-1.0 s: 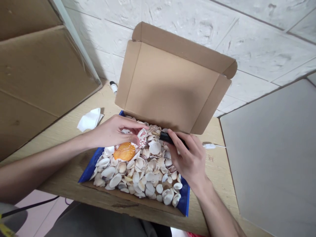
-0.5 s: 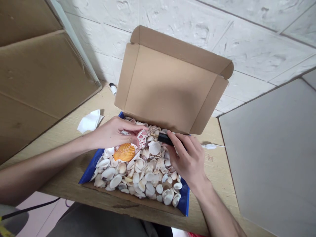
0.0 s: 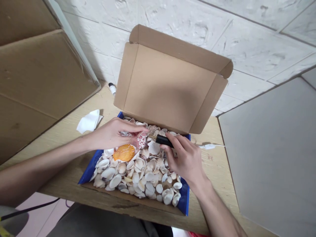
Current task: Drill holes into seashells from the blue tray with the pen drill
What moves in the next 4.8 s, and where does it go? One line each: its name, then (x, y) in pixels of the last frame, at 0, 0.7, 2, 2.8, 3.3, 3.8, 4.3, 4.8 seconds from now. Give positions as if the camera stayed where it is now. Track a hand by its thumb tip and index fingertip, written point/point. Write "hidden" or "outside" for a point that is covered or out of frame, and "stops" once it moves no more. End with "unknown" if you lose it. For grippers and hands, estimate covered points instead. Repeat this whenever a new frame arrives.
black pen drill: (164, 140) (165, 139) (164, 139) (159, 144) (159, 144) (157, 147) stops
small white seashell: (140, 134) (140, 135) (140, 135) (142, 141) (141, 141) (142, 138) (141, 140) (142, 142)
left hand: (139, 138)/(148, 130) (137, 138)/(148, 132) (140, 142)/(148, 134) (140, 148)/(151, 136) (140, 147)/(150, 134) (140, 141)/(151, 135) (139, 149)/(151, 134) (139, 147)/(151, 139)
right hand: (163, 144)/(166, 134) (165, 143)/(167, 133) (165, 144)/(166, 133) (160, 149)/(160, 138) (159, 150)/(160, 138) (157, 153)/(159, 140) stops

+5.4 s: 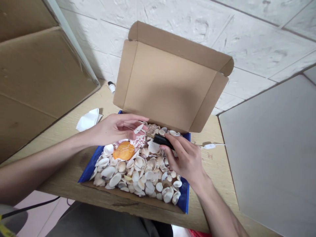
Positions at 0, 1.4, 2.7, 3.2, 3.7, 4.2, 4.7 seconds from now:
left hand: (139, 136)/(148, 122) (136, 137)/(146, 129) stops
right hand: (163, 146)/(164, 135) (162, 144)/(163, 134) (166, 141)/(169, 130) (165, 142)/(168, 130) (163, 143)/(167, 132) stops

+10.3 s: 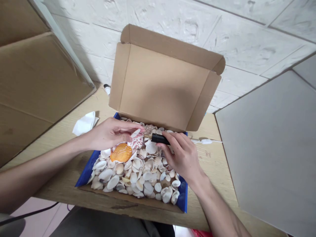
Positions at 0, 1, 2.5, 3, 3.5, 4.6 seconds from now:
left hand: (133, 136)/(143, 130) (136, 143)/(145, 135) (138, 140)/(144, 130) (137, 144)/(144, 132) (136, 136)/(143, 125) (134, 140)/(145, 131)
right hand: (160, 144)/(161, 132) (155, 150)/(156, 134) (157, 147)/(156, 134) (162, 145)/(161, 140) (160, 142)/(164, 137) (161, 143)/(161, 134)

